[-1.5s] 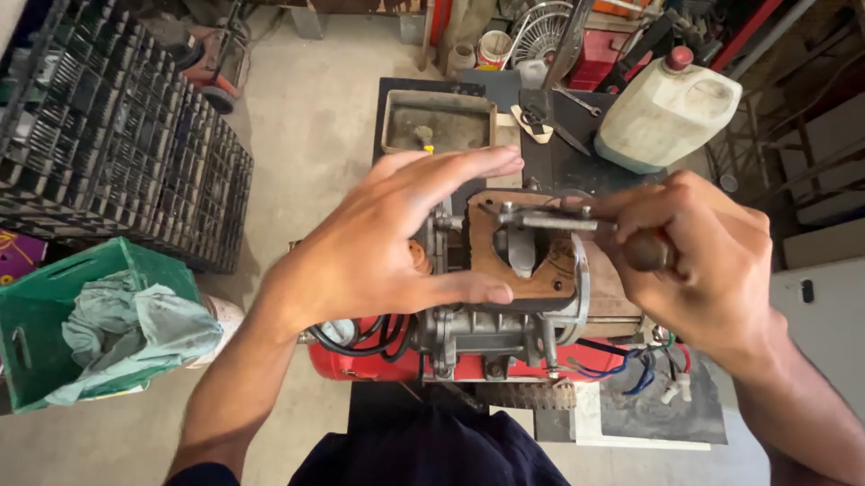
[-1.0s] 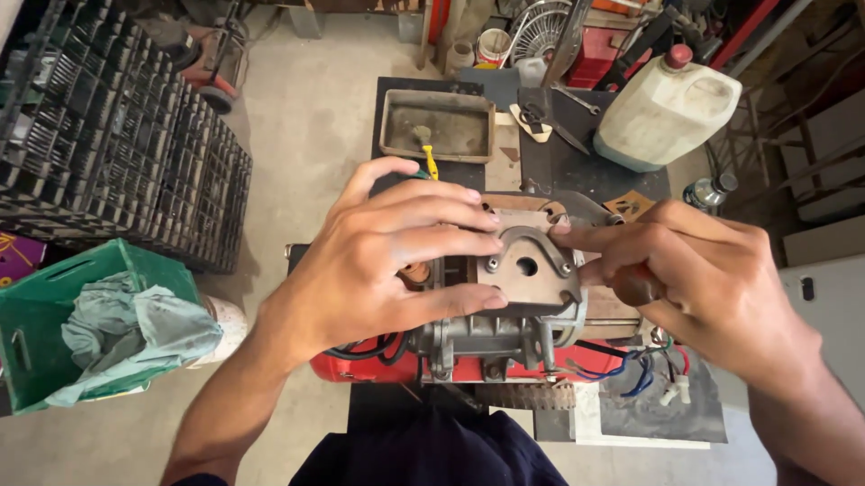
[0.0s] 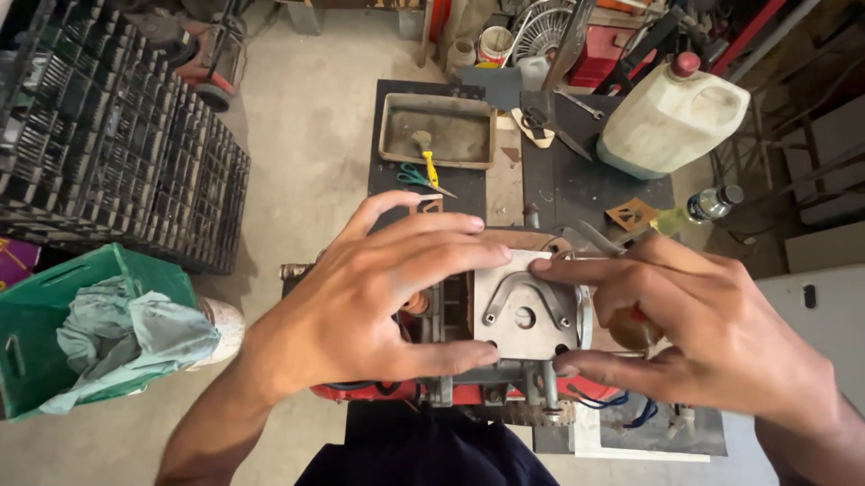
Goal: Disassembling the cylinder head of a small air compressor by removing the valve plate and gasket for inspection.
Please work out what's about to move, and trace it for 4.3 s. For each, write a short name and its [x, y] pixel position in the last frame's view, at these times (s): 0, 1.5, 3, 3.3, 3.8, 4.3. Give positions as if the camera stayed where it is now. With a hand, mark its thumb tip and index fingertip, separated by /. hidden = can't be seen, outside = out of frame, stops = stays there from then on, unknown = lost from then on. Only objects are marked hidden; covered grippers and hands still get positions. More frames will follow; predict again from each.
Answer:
square metal valve plate: [524, 305] [520, 293] [755, 306] [746, 298] stops
left hand: [484, 362]/[505, 258] [486, 341]/[496, 257] [508, 366]/[514, 325] [523, 353]/[515, 318] [523, 348]/[506, 322] [521, 352]/[515, 323]
right hand: [562, 363]/[626, 326] [566, 351]/[614, 324] [773, 372]/[823, 305] [766, 361]/[819, 295] [762, 360]/[808, 299] [762, 364]/[812, 306]

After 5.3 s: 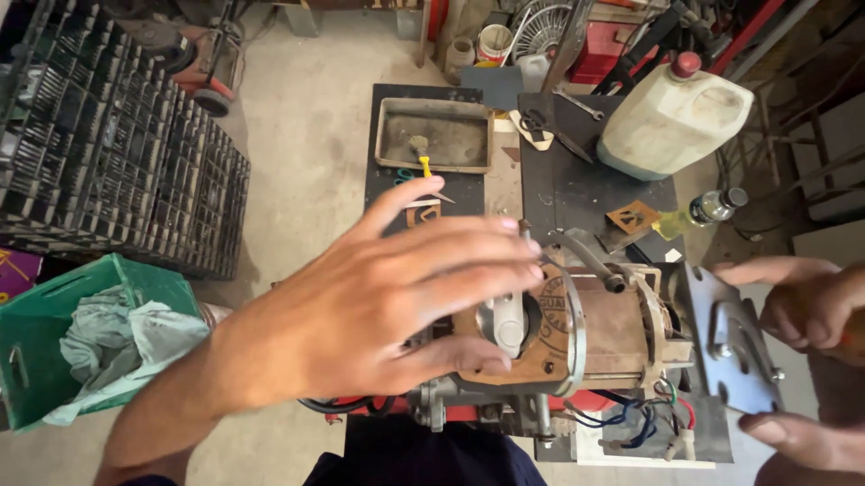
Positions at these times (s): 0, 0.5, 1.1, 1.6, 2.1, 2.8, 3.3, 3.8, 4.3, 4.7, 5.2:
square metal valve plate: [731, 340] outside outside outside outside outside outside outside outside outside outside
screwdriver with amber and red handle: [850, 337] outside outside outside outside outside outside outside outside outside outside
left hand: [494, 364]/[536, 274] outside/[580, 449] [475, 479]/outside outside outside outside outside outside outside outside outside
right hand: [756, 417]/[814, 340] outside outside outside outside outside outside outside outside outside outside

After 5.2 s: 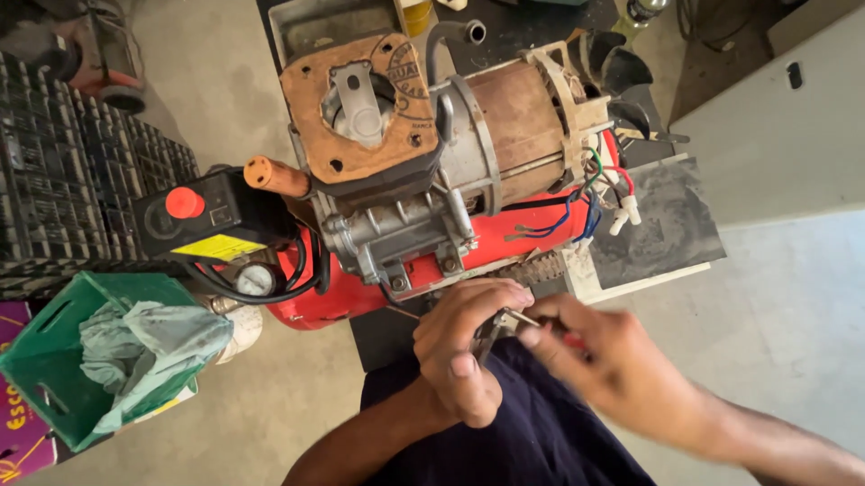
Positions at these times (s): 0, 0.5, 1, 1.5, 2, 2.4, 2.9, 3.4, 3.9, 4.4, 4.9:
square metal valve plate: [489, 336] [483, 339] [501, 350] [499, 341] [498, 340] [454, 316] [460, 363] [435, 388] [447, 380] [446, 373] [460, 376]
screwdriver with amber and red handle: [564, 336] [544, 335] [547, 343] [556, 336] [563, 334] [555, 394] [539, 417] [536, 407] [531, 412] stops
left hand: [460, 363]/[519, 300] [454, 364]/[515, 296] [474, 372]/[530, 309] [478, 360]/[531, 304] [479, 365]/[530, 305] [420, 304]/[475, 274] [430, 288]/[468, 331] [371, 259]/[428, 362] [387, 258]/[436, 355] [402, 251]/[439, 347] [428, 265]/[462, 356]
right hand: [528, 340]/[528, 335] [525, 348]/[527, 316] [529, 342]/[541, 343] [522, 325]/[516, 349] [526, 323]/[521, 353] [528, 407]/[526, 366] [506, 416]/[498, 385] [499, 419]/[493, 392] [493, 408]/[499, 397] [496, 410]/[490, 395] [499, 420]/[507, 401]

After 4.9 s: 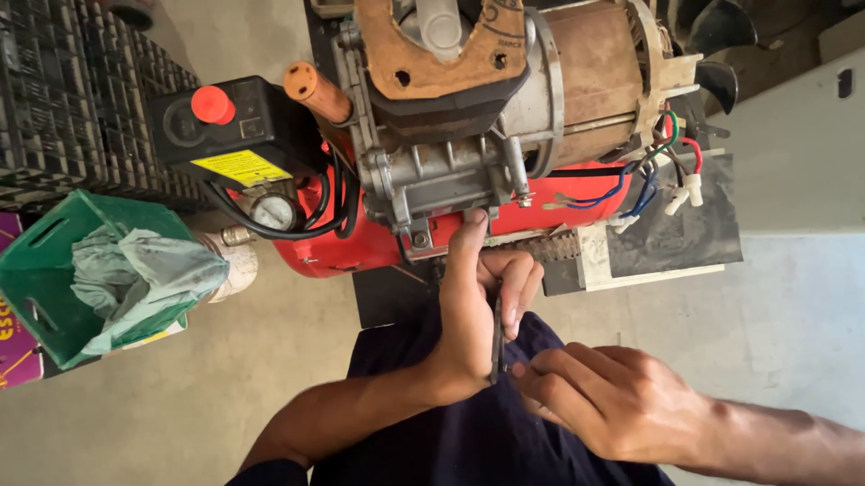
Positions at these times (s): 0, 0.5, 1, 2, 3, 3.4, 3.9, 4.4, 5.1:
square metal valve plate: [497, 340] [496, 343] [504, 355] [526, 339] [505, 330] [520, 322] [497, 281] [470, 332] [490, 352]
screwdriver with amber and red handle: [556, 387] [553, 387] [562, 386] hidden [549, 365] [571, 320] [626, 315] [633, 342] [562, 362]
left hand: [477, 216]/[501, 320] [477, 222]/[499, 322] [489, 242]/[503, 343] [529, 231]/[527, 323] [516, 223]/[511, 311] [500, 243]/[507, 332] [487, 259]/[523, 258] [499, 222]/[478, 316] [514, 227]/[492, 319]
right hand: [524, 391]/[533, 373] [527, 381]/[539, 384] [529, 391]/[544, 385] [533, 389]/[546, 379] [529, 387]/[551, 363] [530, 323]/[524, 325] [587, 303]/[603, 297] [582, 345]/[577, 322] [520, 354]/[535, 341]

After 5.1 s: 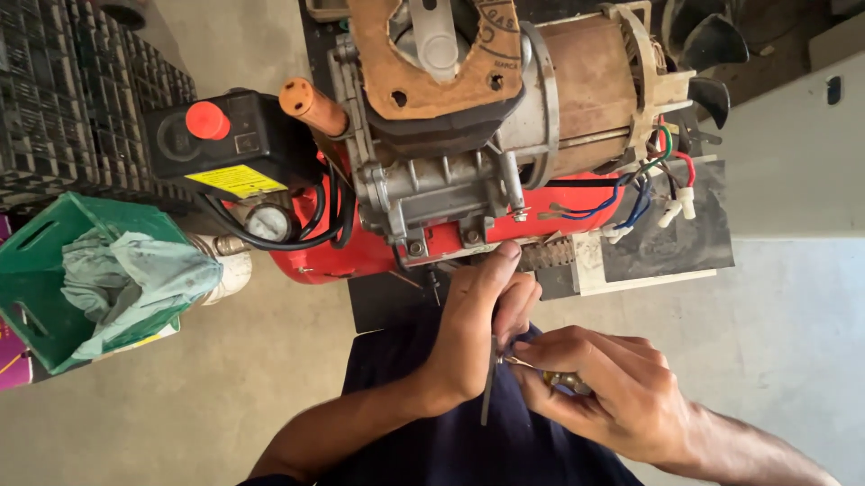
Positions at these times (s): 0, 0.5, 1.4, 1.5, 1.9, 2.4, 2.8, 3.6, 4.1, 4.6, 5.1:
square metal valve plate: [489, 371] [491, 372] [506, 401] [504, 402] [513, 400] [504, 399] [511, 408] [516, 424] [459, 363] [417, 385] [342, 359]
screwdriver with amber and red handle: [561, 379] [557, 383] [533, 383] [531, 383] [533, 373] [525, 370] [531, 379] [573, 352] [591, 340] hidden hidden
left hand: [514, 246]/[491, 337] [522, 252]/[494, 335] [544, 272]/[515, 348] [544, 274]/[513, 345] [547, 266]/[519, 341] [542, 263]/[512, 336] [543, 272]/[518, 347] [559, 293]/[523, 355] [501, 292]/[472, 329] [420, 358]/[453, 350] [343, 332]/[368, 319]
right hand: [519, 371]/[534, 359] [522, 381]/[525, 364] [533, 395]/[540, 374] [535, 397]/[545, 379] [545, 401]/[536, 378] [539, 387]/[537, 368] [539, 394]/[544, 376] [541, 412]/[549, 395] [563, 340]/[577, 351] [435, 310]/[426, 295] [421, 272]/[426, 255]

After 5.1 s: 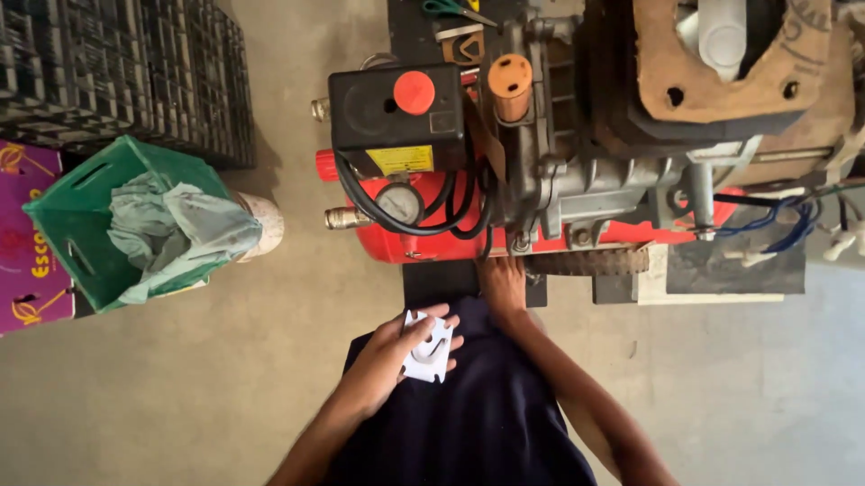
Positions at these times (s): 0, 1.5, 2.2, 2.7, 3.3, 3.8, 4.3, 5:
square metal valve plate: [426, 347] [773, 434] [785, 402] [776, 304] outside outside outside outside
left hand: [433, 320]/[448, 308] [749, 464]/[759, 458] [757, 422]/[750, 426] [831, 328]/[797, 302] [728, 252]/[780, 198] [740, 85]/outside [697, 78]/outside [671, 78]/outside
right hand: [478, 261]/[485, 244] [811, 442]/[818, 438] outside/[854, 425] [726, 329]/[797, 254] outside unknown

